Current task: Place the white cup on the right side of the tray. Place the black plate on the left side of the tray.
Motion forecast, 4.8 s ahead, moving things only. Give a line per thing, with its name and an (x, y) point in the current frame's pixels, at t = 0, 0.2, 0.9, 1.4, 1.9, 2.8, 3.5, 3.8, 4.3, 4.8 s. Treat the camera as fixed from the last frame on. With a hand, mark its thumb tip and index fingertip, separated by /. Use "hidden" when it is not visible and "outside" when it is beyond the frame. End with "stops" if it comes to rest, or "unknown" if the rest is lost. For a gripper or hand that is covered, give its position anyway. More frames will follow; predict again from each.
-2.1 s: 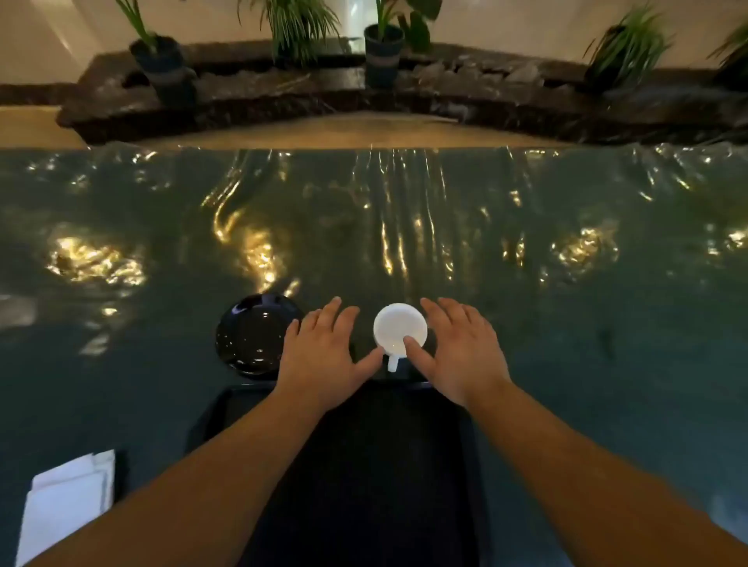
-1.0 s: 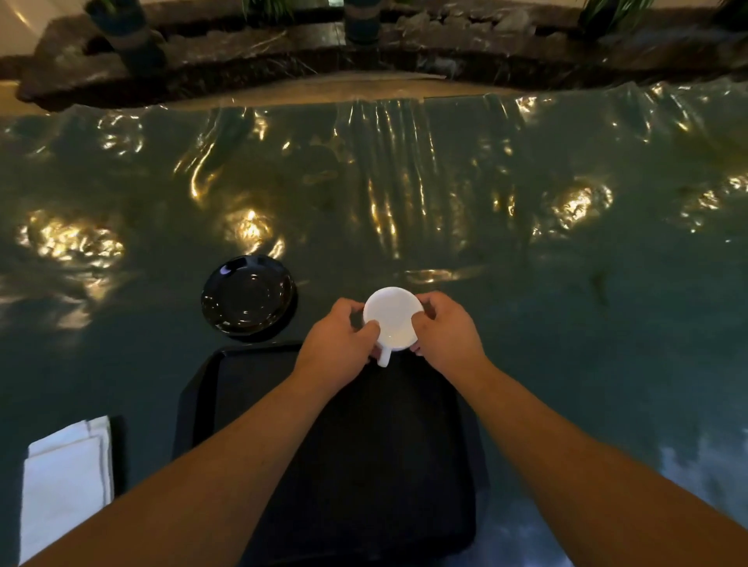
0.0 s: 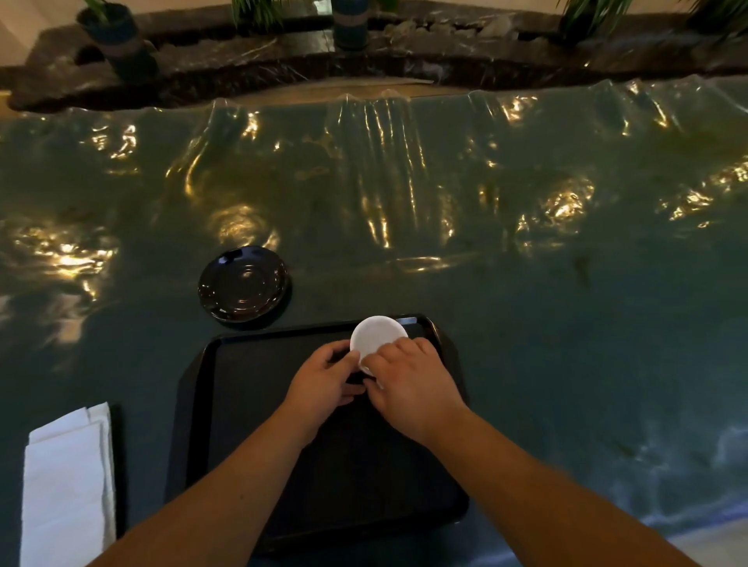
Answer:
white cup: (379, 343) (387, 342) (415, 335) stops
small glossy black plate: (243, 285) (243, 285) (243, 285) (243, 285) (244, 284) (287, 392) (301, 393) (320, 376) (324, 365) (325, 368)
left hand: (357, 349)/(356, 343) (365, 347)/(365, 340) (394, 339)/(388, 329) (263, 305)/(241, 288) (203, 275)/(185, 273) (244, 399)/(229, 374) (275, 450)/(267, 413) (297, 423)/(289, 387) (304, 414)/(295, 375) (80, 505)/(18, 511)
right hand: (369, 377)/(369, 365) (378, 371)/(383, 368) (410, 362)/(415, 362) (301, 324)/(297, 269) (254, 279)/(274, 245) (301, 394)/(332, 359) (314, 448)/(307, 416) (333, 426)/(327, 397) (323, 417)/(319, 383) (86, 462)/(60, 412)

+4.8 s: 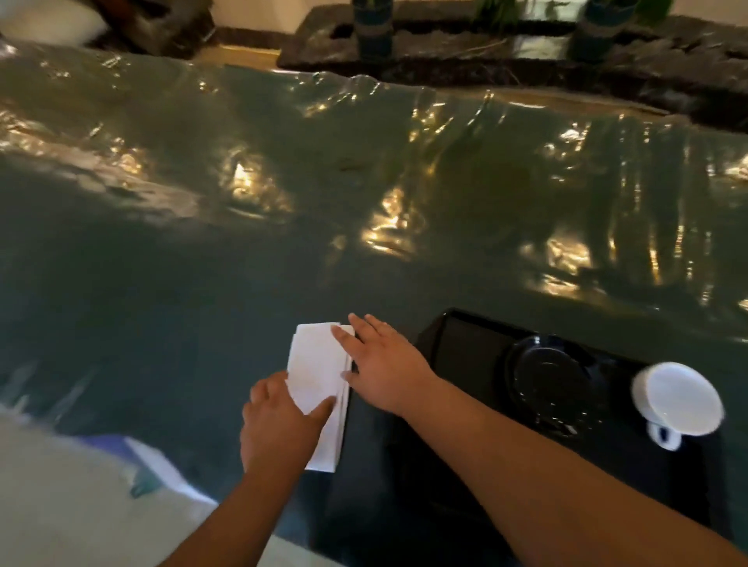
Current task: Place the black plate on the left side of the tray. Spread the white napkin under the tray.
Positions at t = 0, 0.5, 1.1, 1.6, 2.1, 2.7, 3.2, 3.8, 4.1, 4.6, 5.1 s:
white cup: (677, 400) (677, 400) (677, 400) (677, 400) (677, 400) (677, 400) (677, 400) (641, 382) stops
small glossy black plate: (555, 385) (555, 385) (555, 385) (555, 385) (555, 385) (554, 383) (541, 379) stops
folded white napkin: (317, 394) (322, 383) (535, 468) (548, 482) (537, 500) (532, 503) (532, 503) (532, 503) (532, 503) (529, 498) (529, 479)
left hand: (331, 400)/(285, 381) (309, 385)/(299, 388) (493, 435)/(481, 420) (519, 481)/(511, 447) (517, 509)/(507, 481) (514, 392)/(497, 363) (588, 387)/(568, 363) (637, 398)/(626, 368) (614, 395)/(609, 371) (487, 456)/(472, 433) (481, 424)/(473, 422)
right hand: (343, 369)/(336, 321) (353, 345)/(361, 350) (593, 484)/(599, 474) (592, 515)/(588, 475) (580, 543)/(571, 509) (587, 426)/(589, 405) (704, 425)/(729, 401) (684, 400)/(674, 377) (695, 423)/(706, 392) (601, 498)/(608, 484) (604, 472)/(609, 473)

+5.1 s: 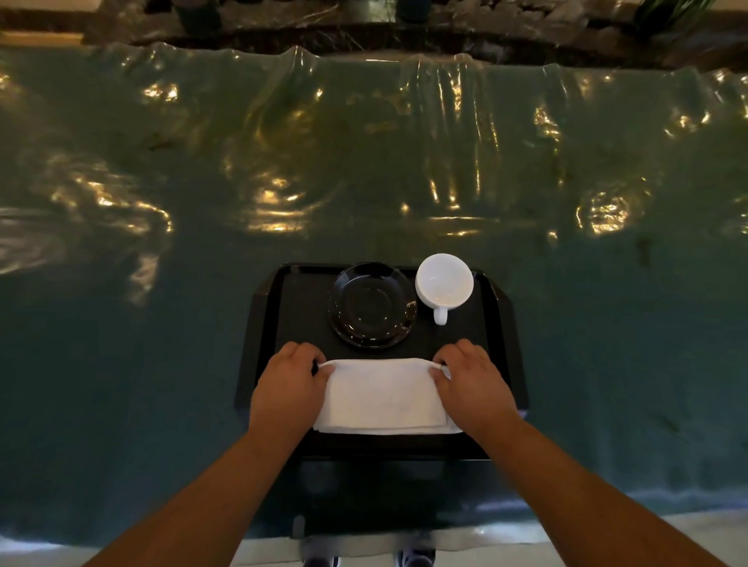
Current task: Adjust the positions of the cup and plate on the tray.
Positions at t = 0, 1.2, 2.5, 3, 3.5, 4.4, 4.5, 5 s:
folded white napkin: (383, 395) (385, 368) (386, 371) (385, 370) (385, 370) (388, 371) (391, 370) (396, 367)
left hand: (326, 362)/(320, 362) (355, 386)/(348, 356) (361, 408)/(351, 384) (356, 385)/(339, 348) (358, 387)/(340, 351) (356, 390)/(338, 357) (353, 391)/(337, 361) (353, 383)/(336, 360)
right hand: (434, 366)/(439, 365) (414, 393)/(409, 354) (423, 403)/(428, 398) (414, 394)/(418, 345) (414, 393)/(417, 344) (422, 392)/(425, 344) (423, 395)/(425, 350) (429, 389)/(431, 350)

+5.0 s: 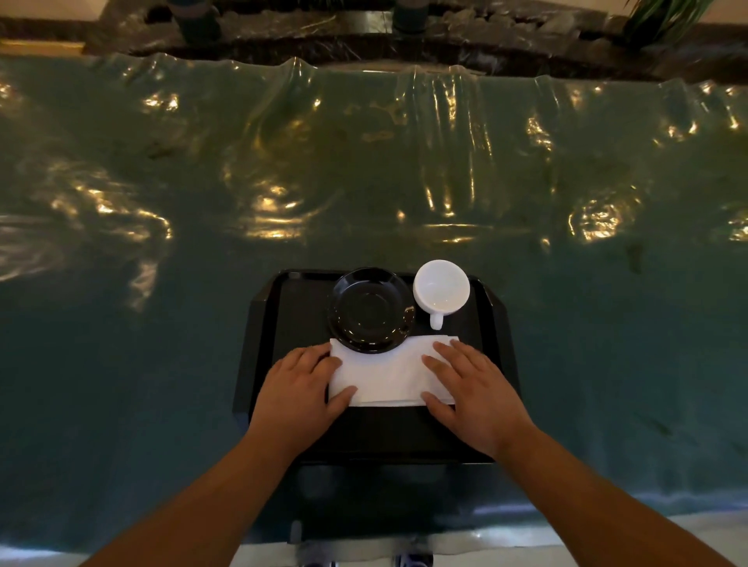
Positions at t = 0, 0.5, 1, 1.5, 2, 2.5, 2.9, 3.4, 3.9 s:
left hand: (350, 388)/(334, 365) (359, 357)/(354, 324) (352, 350)/(340, 316) (343, 380)/(318, 348) (331, 387)/(317, 370) (348, 352)/(341, 340) (341, 350)/(333, 343) (346, 389)/(338, 375) (358, 357)/(336, 356)
right hand: (425, 393)/(427, 355) (432, 329)/(427, 295) (435, 329)/(429, 296) (434, 372)/(440, 359) (435, 377)/(445, 356) (412, 331)/(421, 312) (435, 325)/(428, 310) (424, 386)/(420, 351) (417, 367)/(422, 343)

